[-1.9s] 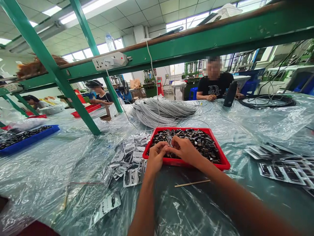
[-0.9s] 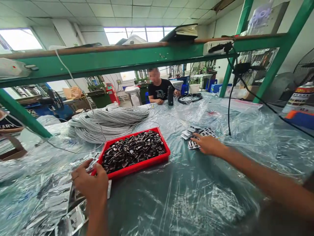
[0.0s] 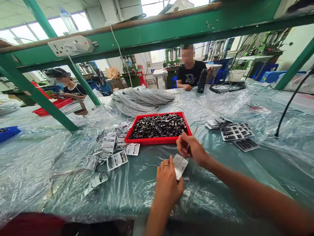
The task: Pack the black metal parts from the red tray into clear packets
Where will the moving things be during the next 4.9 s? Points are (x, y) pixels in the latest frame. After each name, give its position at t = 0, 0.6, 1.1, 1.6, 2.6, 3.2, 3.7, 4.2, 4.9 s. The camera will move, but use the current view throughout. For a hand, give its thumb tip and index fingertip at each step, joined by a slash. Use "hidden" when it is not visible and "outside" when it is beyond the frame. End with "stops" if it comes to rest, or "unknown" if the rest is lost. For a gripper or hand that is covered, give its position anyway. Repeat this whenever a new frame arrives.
thin wooden stick: (193, 136) (170, 142) (172, 142) (176, 136) (178, 137) (174, 151) (172, 147) stops
small clear packet: (179, 165) (174, 163) (171, 166) (173, 165) (174, 163) (161, 149) (154, 130) stops
left hand: (181, 177)/(174, 159) (172, 171)/(164, 155) (172, 171)/(164, 156) (175, 171)/(166, 154) (176, 165)/(169, 151) (158, 143)/(159, 142) (153, 124)/(152, 122) (150, 126)/(149, 125) (153, 126)/(152, 123)
right hand: (181, 133)/(180, 149) (160, 147)/(168, 159) (162, 146)/(169, 157) (168, 141)/(175, 150) (168, 144)/(175, 154) (182, 147)/(176, 145) (154, 127)/(152, 125) (161, 120)/(160, 120) (153, 127)/(152, 129)

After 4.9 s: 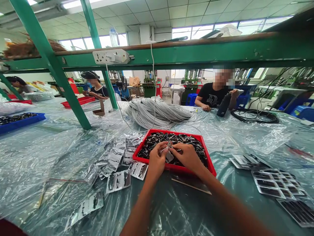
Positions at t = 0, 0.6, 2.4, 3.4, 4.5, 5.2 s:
thin wooden stick: (191, 186) (191, 186) (191, 186) (191, 186) (165, 193) (164, 189)
small clear packet: (168, 153) (173, 148) (144, 145) (143, 149) stops
small clear packet: hidden hidden hidden (184, 208) (146, 235) (150, 230)
left hand: (170, 149)/(169, 144) (169, 146)/(168, 143) (148, 152)/(144, 146) (182, 225)/(180, 199) (153, 234)/(148, 222) (156, 226)/(151, 214)
right hand: (170, 149)/(168, 150) (173, 144)/(175, 141) (246, 175)/(237, 160) (223, 216)/(205, 186) (142, 199)/(152, 219) (144, 197)/(156, 215)

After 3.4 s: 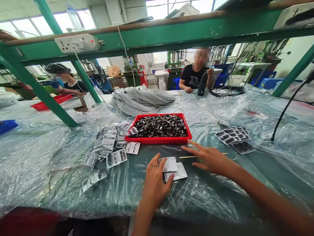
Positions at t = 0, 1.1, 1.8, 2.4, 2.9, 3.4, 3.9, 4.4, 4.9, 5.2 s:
thin wooden stick: (190, 157) (151, 155) (150, 152) (155, 146) (148, 149) (157, 153) stops
small clear packet: (169, 165) (141, 186) (143, 183) (148, 177) (143, 174) (148, 130) (149, 133) (149, 132) (145, 128) (142, 130)
left hand: (168, 174)/(166, 160) (149, 185)/(144, 180) (150, 181)/(146, 175) (154, 176)/(150, 168) (146, 173)/(142, 168) (146, 124)/(144, 124) (150, 128)/(149, 127) (147, 127)/(148, 127) (143, 125)/(142, 124) (144, 125)/(143, 124)
right hand: (196, 163)/(184, 147) (135, 163)/(145, 174) (136, 162)/(148, 171) (142, 151)/(151, 160) (156, 157)/(155, 158) (149, 127)/(145, 121) (152, 129)/(157, 134) (153, 126)/(148, 121) (153, 125)/(147, 122) (147, 129)/(141, 125)

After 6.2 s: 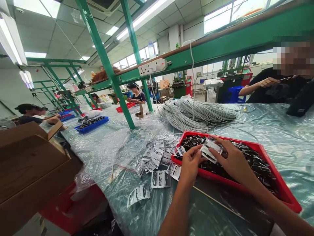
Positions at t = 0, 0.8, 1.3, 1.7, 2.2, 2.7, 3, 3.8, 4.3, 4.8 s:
thin wooden stick: (218, 204) (218, 204) (218, 204) (202, 190) (275, 211) (279, 234) (290, 216) (291, 212) outside (233, 215)
small clear packet: (210, 151) (201, 146) (182, 152) (179, 188) (174, 191) stops
small clear packet: outside outside outside outside outside outside outside outside (219, 218) (206, 161)
left hand: (204, 149)/(205, 146) (199, 149)/(194, 141) (176, 150)/(175, 147) (176, 202)/(177, 195) outside/(235, 228) outside/(233, 225) outside/(235, 233) outside/(242, 232) outside/(216, 206) (207, 151)/(205, 151)
right hand: (210, 148)/(209, 138) (199, 152)/(197, 146) (215, 142)/(208, 135) (222, 203)/(215, 200) (241, 203)/(260, 229) (240, 228)/outside (244, 201)/(261, 225) (247, 204)/(265, 228) outside/(248, 229) (211, 156)/(203, 148)

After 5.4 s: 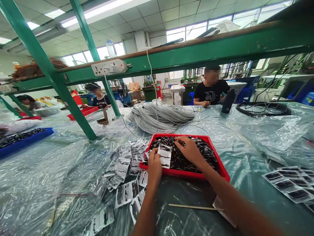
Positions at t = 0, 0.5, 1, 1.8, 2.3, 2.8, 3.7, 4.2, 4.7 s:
thin wooden stick: (194, 207) (194, 207) (194, 207) (194, 207) (194, 207) (182, 220) (233, 181) (236, 180) (245, 178)
small clear packet: (164, 156) (164, 154) (162, 158) (164, 146) (150, 151) (143, 198) hidden hidden hidden
small clear packet: (223, 210) (223, 210) (223, 210) (223, 210) (223, 210) (223, 210) (218, 211) (221, 218) (224, 221)
left hand: (159, 152)/(162, 151) (164, 152)/(162, 146) (157, 151)/(157, 149) (161, 151)/(160, 145) (143, 151)/(145, 150) (146, 207)/(147, 198) (221, 214)/(211, 202) (223, 220)/(213, 207) (227, 233)/(211, 213)
right hand: (176, 141)/(173, 139) (163, 154)/(161, 152) (167, 154)/(164, 157) (167, 146)/(170, 137) (168, 145)/(164, 146) (195, 215)/(192, 216) (213, 182)/(226, 197) (212, 179)/(224, 194) (222, 180)/(236, 198)

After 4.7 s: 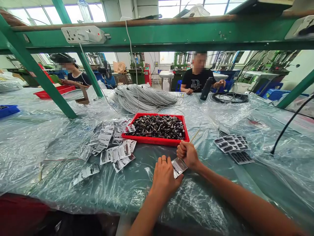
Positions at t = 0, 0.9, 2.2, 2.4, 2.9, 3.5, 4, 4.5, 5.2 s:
thin wooden stick: (193, 138) (174, 160) (169, 156) stops
small clear packet: (179, 167) (159, 160) (149, 128) (148, 126) (147, 127) (151, 120) (148, 120) (144, 126) (113, 130)
left hand: (180, 174)/(173, 165) (157, 151)/(158, 152) (146, 124)/(146, 124) (144, 123)/(147, 126) (144, 123)/(148, 124) (146, 122)/(148, 120) (144, 122)/(143, 123) (145, 124)/(145, 126) (113, 127)/(115, 124)
right hand: (181, 142)/(188, 152) (183, 155)/(176, 154) (158, 117)/(157, 119) (156, 119)/(154, 116) (146, 124)/(147, 126) (150, 122)/(152, 114) (151, 120)/(153, 113) (144, 128)/(149, 131) (153, 124)/(152, 122)

